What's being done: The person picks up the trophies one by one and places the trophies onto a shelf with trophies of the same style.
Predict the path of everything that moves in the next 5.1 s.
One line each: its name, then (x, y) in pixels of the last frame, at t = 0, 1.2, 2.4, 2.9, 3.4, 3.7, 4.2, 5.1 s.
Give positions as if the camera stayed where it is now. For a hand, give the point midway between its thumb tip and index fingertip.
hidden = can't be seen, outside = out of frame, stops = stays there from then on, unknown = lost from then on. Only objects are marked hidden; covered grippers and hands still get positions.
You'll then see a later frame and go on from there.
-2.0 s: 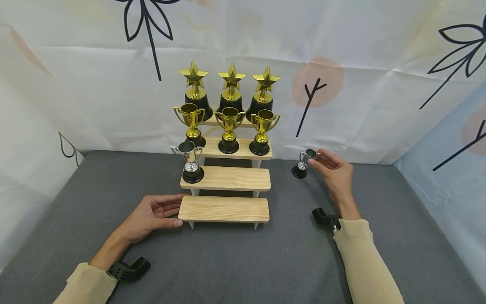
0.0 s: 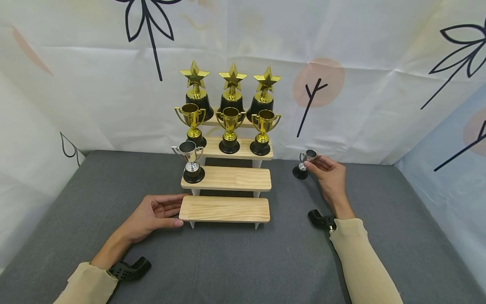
small silver cup trophy with black base: (303, 165) (304, 163) (305, 158) (302, 158) (297, 158) (293, 159) stops
right hand: (307, 160) (309, 157) (310, 152) (305, 152) (300, 153) (298, 155) stops

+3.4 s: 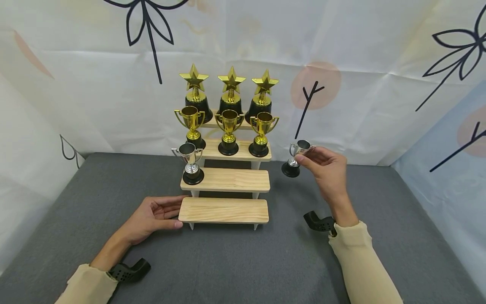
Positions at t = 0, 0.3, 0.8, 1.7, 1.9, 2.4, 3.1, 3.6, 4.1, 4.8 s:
small silver cup trophy with black base: (295, 160) (291, 160) (289, 161) (288, 162) (288, 162) (279, 164) (261, 162) (249, 161) (236, 163) (231, 166)
right hand: (298, 154) (296, 156) (293, 157) (292, 157) (293, 157) (284, 160) (265, 157) (250, 156) (237, 158) (231, 161)

